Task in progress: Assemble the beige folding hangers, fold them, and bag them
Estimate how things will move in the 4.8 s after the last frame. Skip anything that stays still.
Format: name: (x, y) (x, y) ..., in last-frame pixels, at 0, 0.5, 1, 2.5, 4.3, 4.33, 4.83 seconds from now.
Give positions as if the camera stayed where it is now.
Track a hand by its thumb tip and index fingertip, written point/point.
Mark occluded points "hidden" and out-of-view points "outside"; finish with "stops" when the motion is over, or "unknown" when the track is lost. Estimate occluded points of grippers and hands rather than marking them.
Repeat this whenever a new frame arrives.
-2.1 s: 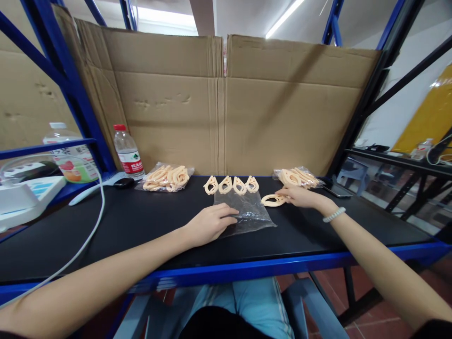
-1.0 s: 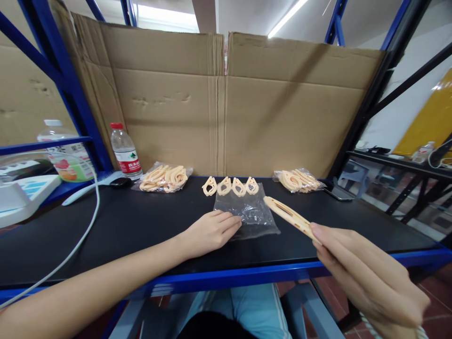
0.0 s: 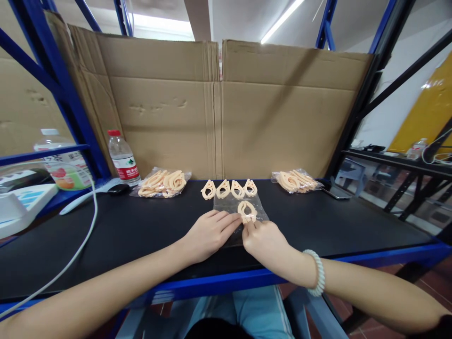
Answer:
beige folding hanger: (247, 213) (251, 202) (251, 206) stops
beige folding hanger: (250, 188) (250, 188) (250, 187) (265, 237) (232, 214) stops
beige folding hanger: (237, 190) (237, 190) (237, 190) (237, 190) (238, 191) (239, 190) (251, 185)
left hand: (233, 230)/(243, 220) (232, 230)/(244, 222) (231, 231)/(244, 224) (225, 241)/(233, 229) (219, 248)/(235, 230) (220, 248)/(235, 230) (222, 246)/(236, 231)
right hand: (249, 228)/(249, 231) (245, 221)/(246, 222) (259, 185)/(245, 181) (318, 298)/(283, 264) (241, 186)/(233, 185) (243, 185)/(236, 183) (262, 186)/(257, 187)

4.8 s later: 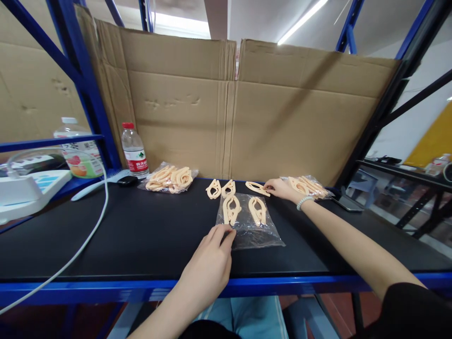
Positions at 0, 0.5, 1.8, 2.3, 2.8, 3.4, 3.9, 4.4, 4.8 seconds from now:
clear plastic bag: (248, 222) (251, 228) (258, 231) (254, 227) (254, 229) (258, 231) stops
beige folding hanger: (257, 188) (269, 198) hidden (260, 237) (263, 216) stops
left hand: (225, 249)/(240, 235) (228, 249)/(239, 235) (232, 260)/(249, 259) (237, 256)/(252, 229) (238, 259)/(256, 231) (245, 261)/(256, 240) (239, 258)/(251, 246) (240, 261)/(252, 250) (240, 262)/(251, 251)
right hand: (268, 190)/(263, 190) (286, 210)/(270, 205) unknown

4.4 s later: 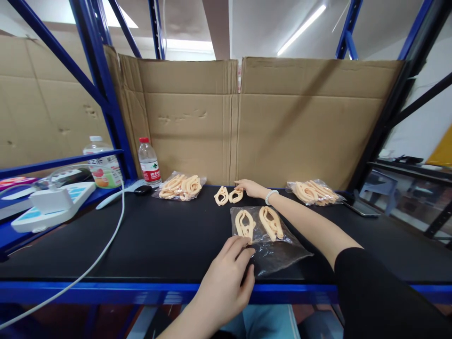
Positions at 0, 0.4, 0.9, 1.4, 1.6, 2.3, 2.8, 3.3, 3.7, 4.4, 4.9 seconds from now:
clear plastic bag: (267, 239) (267, 240) (267, 240) (267, 239) (268, 240) (267, 240) (266, 238) (267, 240) (267, 238) (270, 238) (262, 231)
beige folding hanger: (236, 195) (236, 194) (246, 195) (251, 196) (251, 196) (250, 193) (250, 191) (273, 203) (302, 237) (265, 256) (241, 217)
left hand: (249, 265)/(261, 255) (250, 267)/(260, 256) (251, 267)/(260, 257) (250, 266)/(261, 256) (250, 265)/(261, 255) (250, 267)/(261, 257) (251, 267)/(260, 257) (251, 265)/(261, 252) (249, 262)/(259, 242) (249, 261)/(256, 231) (247, 260)/(253, 228)
right hand: (246, 190)/(235, 190) (253, 194)/(234, 187) (257, 194)/(244, 191) (259, 193)/(255, 194) (259, 191)/(254, 194) (257, 190)/(254, 191) (259, 189)/(255, 190) (292, 215)/(276, 210) (322, 276)/(304, 251) (316, 328)/(282, 299) (247, 247)/(238, 236)

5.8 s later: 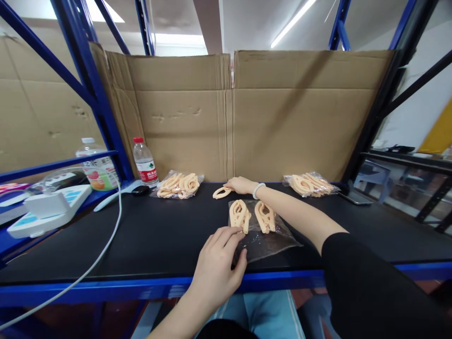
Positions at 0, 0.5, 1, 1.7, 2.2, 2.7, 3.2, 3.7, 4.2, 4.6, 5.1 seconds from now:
beige folding hanger: (265, 217) (265, 217) (265, 217) (265, 217) (265, 217) (265, 217) (265, 217) (267, 216) (272, 226) stops
beige folding hanger: (239, 216) (239, 216) (239, 216) (239, 216) (239, 216) (239, 216) (239, 216) (240, 218) (240, 228) (239, 236) (239, 232)
beige folding hanger: (222, 192) (278, 200) (287, 202) (311, 248) (289, 256) (252, 214) (254, 212) (257, 216) (260, 227) (259, 234) (259, 231)
left hand: (242, 251)/(249, 238) (242, 250)/(249, 237) (243, 250)/(249, 238) (243, 249)/(250, 236) (242, 249)/(251, 230) (241, 249)/(249, 228) (243, 251)/(250, 228) (227, 252)/(238, 244) (233, 254)/(233, 261) (230, 245)/(231, 238) (240, 271)/(239, 245)
right hand: (233, 190)/(225, 189) (284, 199)/(276, 194) (300, 211)/(291, 205) (348, 288)/(319, 267) (342, 330)/(310, 300) (261, 235)/(253, 228) (261, 235)/(254, 232) (300, 241)/(292, 235) (295, 240)/(295, 249) (289, 234)/(290, 229) (289, 256)/(280, 239)

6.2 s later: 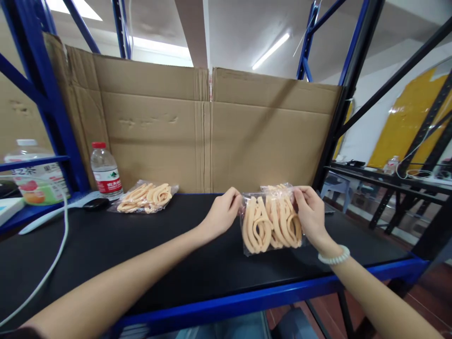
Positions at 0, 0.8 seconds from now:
clear plastic bag: (272, 222) (282, 193)
left hand: (241, 197)/(241, 205) (266, 179)/(265, 182)
right hand: (296, 190)/(293, 196) (290, 177)/(292, 178)

